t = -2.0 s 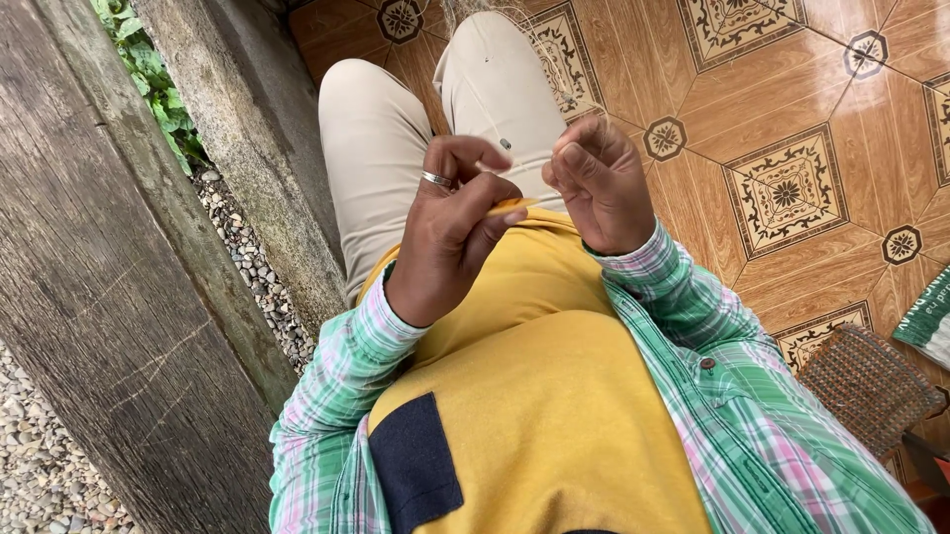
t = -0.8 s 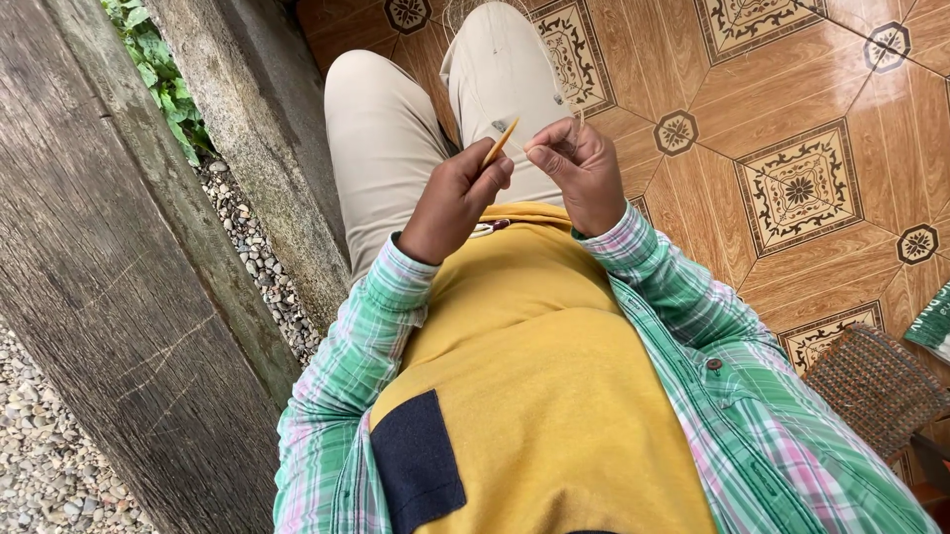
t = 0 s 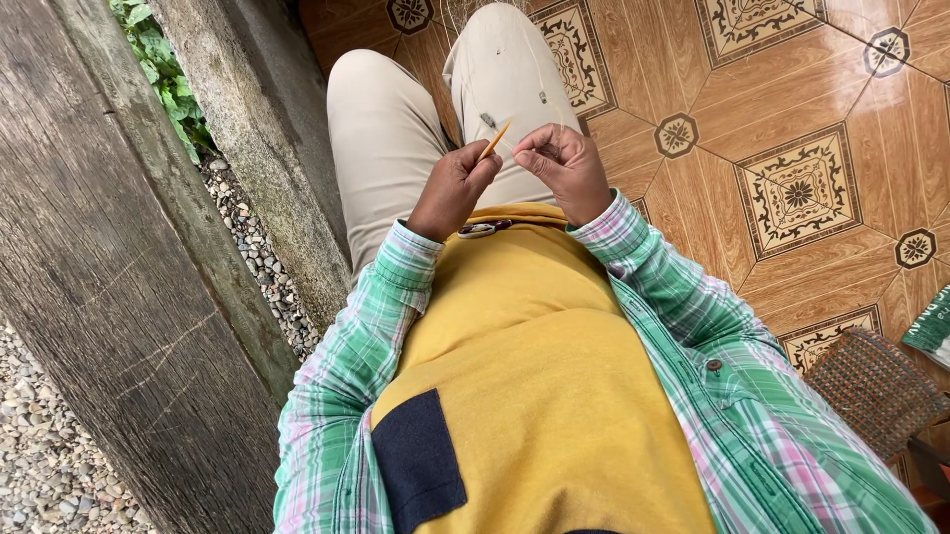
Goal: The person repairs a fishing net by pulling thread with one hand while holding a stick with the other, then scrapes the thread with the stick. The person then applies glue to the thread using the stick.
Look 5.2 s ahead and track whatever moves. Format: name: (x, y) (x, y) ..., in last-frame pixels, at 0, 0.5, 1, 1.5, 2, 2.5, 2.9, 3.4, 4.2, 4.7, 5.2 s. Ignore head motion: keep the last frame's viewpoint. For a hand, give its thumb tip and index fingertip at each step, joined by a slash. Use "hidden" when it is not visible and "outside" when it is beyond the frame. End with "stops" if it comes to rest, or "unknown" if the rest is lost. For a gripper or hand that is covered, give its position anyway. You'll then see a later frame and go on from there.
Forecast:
yellow pointed netting stick: (491, 144) (489, 146) (491, 148) (491, 148) (489, 144) (489, 142) (492, 144) (494, 147) (461, 128) (467, 141) (459, 131)
fishing net thread with small weights: (542, 98) (541, 99) (540, 101) (542, 96) (554, 91) (555, 97) (550, 100) (553, 101) (561, 105) (539, 108) (528, 86)
left hand: (497, 158)/(493, 176) (496, 159)/(486, 178) (497, 161)/(487, 180) (499, 161)/(487, 179) (497, 155)/(489, 177) (498, 155)/(491, 173) (502, 154)/(495, 174) (504, 158)/(497, 177) (501, 132)/(502, 122) (505, 145)/(508, 141) (480, 132)/(489, 141)
right hand: (511, 150)/(515, 145) (506, 153)/(509, 147) (511, 154)/(513, 148) (525, 145)/(520, 144) (538, 132)/(530, 132) (550, 128)/(542, 129) (542, 134)/(531, 133) (532, 152)/(523, 143) (538, 167)/(535, 160) (526, 181)/(526, 174) (547, 154)/(536, 156)

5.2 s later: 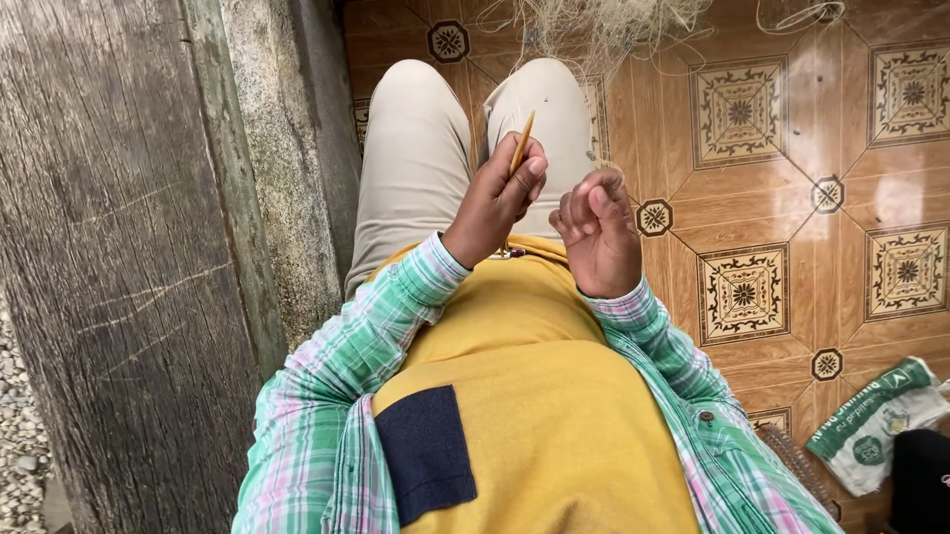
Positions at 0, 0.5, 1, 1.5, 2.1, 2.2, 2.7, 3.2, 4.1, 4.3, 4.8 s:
yellow pointed netting stick: (518, 151) (509, 151) (520, 163) (511, 162) (514, 167) (515, 167) (523, 170) (522, 169) (507, 166) (509, 164) (517, 168)
fishing net thread with small weights: (592, 126) (595, 133) (599, 146) (592, 156) (591, 150) (585, 153) (582, 152) (588, 153) (585, 154) (589, 151) (595, 152)
left hand: (538, 156)/(543, 166) (530, 152)/(538, 160) (551, 166)/(560, 166) (550, 170)/(547, 174) (551, 173)/(545, 183) (552, 176)/(546, 182) (558, 179)/(553, 187) (562, 171)/(567, 171) (558, 173)/(555, 173) (557, 172)/(553, 174) (566, 200)/(559, 182)
right hand: (594, 189)/(584, 189) (602, 187)/(587, 185) (600, 186)/(587, 183) (592, 188)/(576, 174) (580, 193)/(573, 188) (579, 194)/(571, 189) (562, 201)/(558, 194) (565, 197)/(565, 194) (562, 198)/(560, 191) (568, 193)/(565, 189) (580, 187)/(576, 184)

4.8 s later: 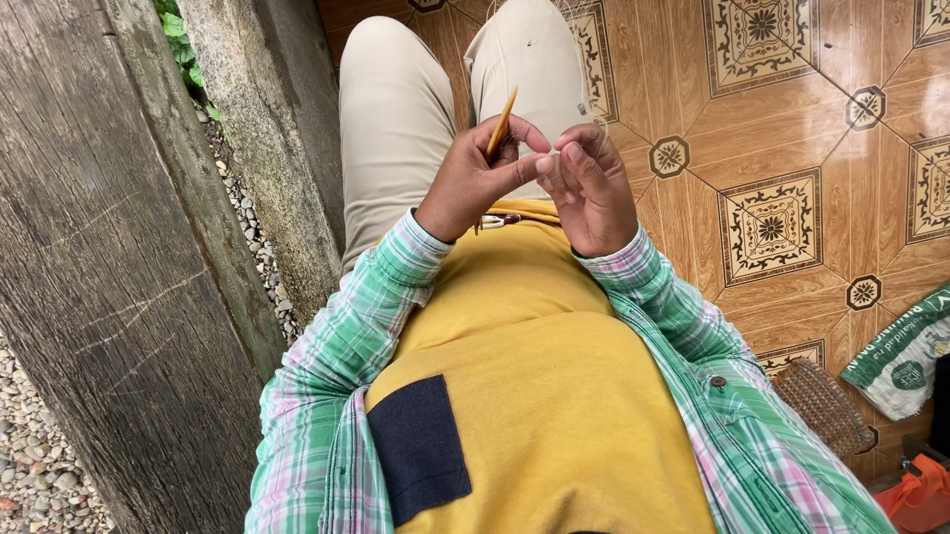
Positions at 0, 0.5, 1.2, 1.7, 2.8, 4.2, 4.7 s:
left hand: (552, 166)/(544, 145) (548, 170)/(538, 154) (529, 153)/(525, 147) (530, 148)/(521, 144) (538, 144)/(532, 142) stops
right hand: (568, 148)/(564, 145) (568, 149)/(565, 144) (568, 148)/(565, 143) (559, 150)/(553, 144) (572, 143)/(568, 138) (548, 169)/(545, 146) (549, 168)/(544, 159)

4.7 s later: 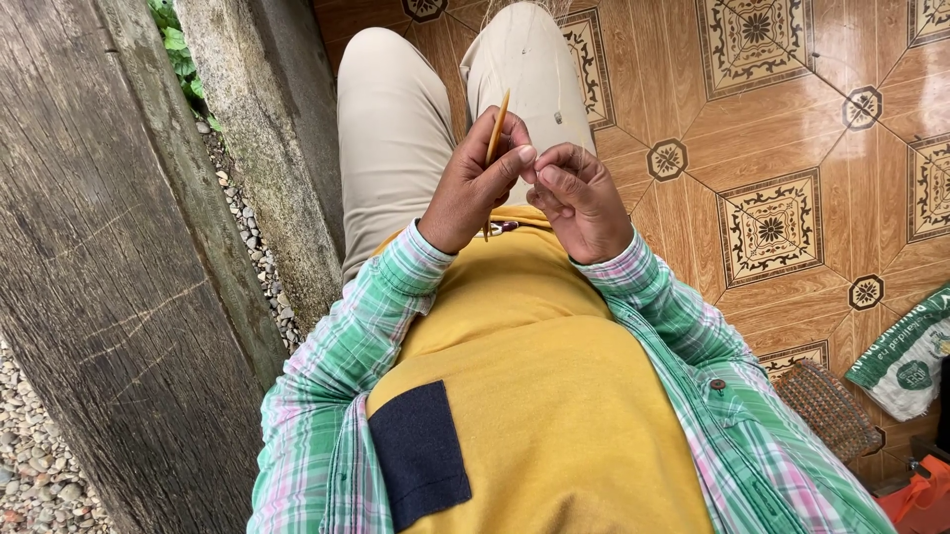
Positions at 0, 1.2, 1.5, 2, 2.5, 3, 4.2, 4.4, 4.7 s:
yellow pointed netting stick: (493, 144) (499, 145) (499, 145) (498, 143) (500, 145) (492, 126) (526, 173) stops
fishing net thread with small weights: (558, 117) (566, 116) (559, 117) (560, 118) (562, 121) (564, 120) (575, 113) stops
left hand: (532, 148)/(528, 143) (538, 152)/(533, 149) (535, 150)/(533, 148) (533, 148)/(532, 148) (536, 149)/(533, 150) (514, 131)/(536, 109) (499, 176)/(505, 176) stops
right hand: (544, 173)/(539, 165) (546, 174)/(544, 163) (547, 177)/(546, 168) (545, 183)/(542, 167) (552, 174)/(542, 167) (556, 169)/(552, 166) stops

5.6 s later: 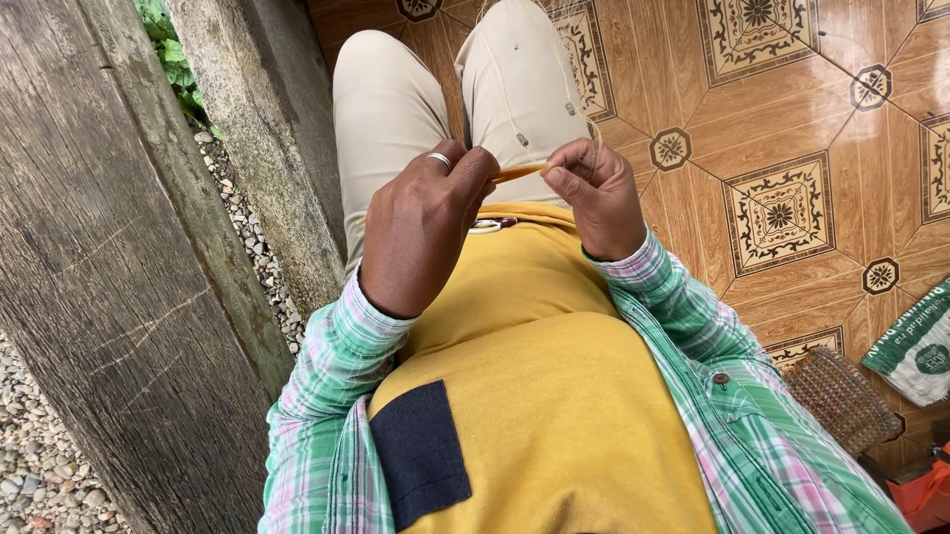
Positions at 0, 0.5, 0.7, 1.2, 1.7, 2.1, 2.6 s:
yellow pointed netting stick: (514, 174) (513, 174) (513, 176) (522, 172) (544, 166) (577, 162) (588, 154)
left hand: (483, 179)/(486, 180) (487, 179)/(490, 178) (487, 178)/(490, 178) (497, 175)/(498, 173) (517, 171)/(559, 91) (552, 173)/(583, 159) (574, 163)/(569, 146)

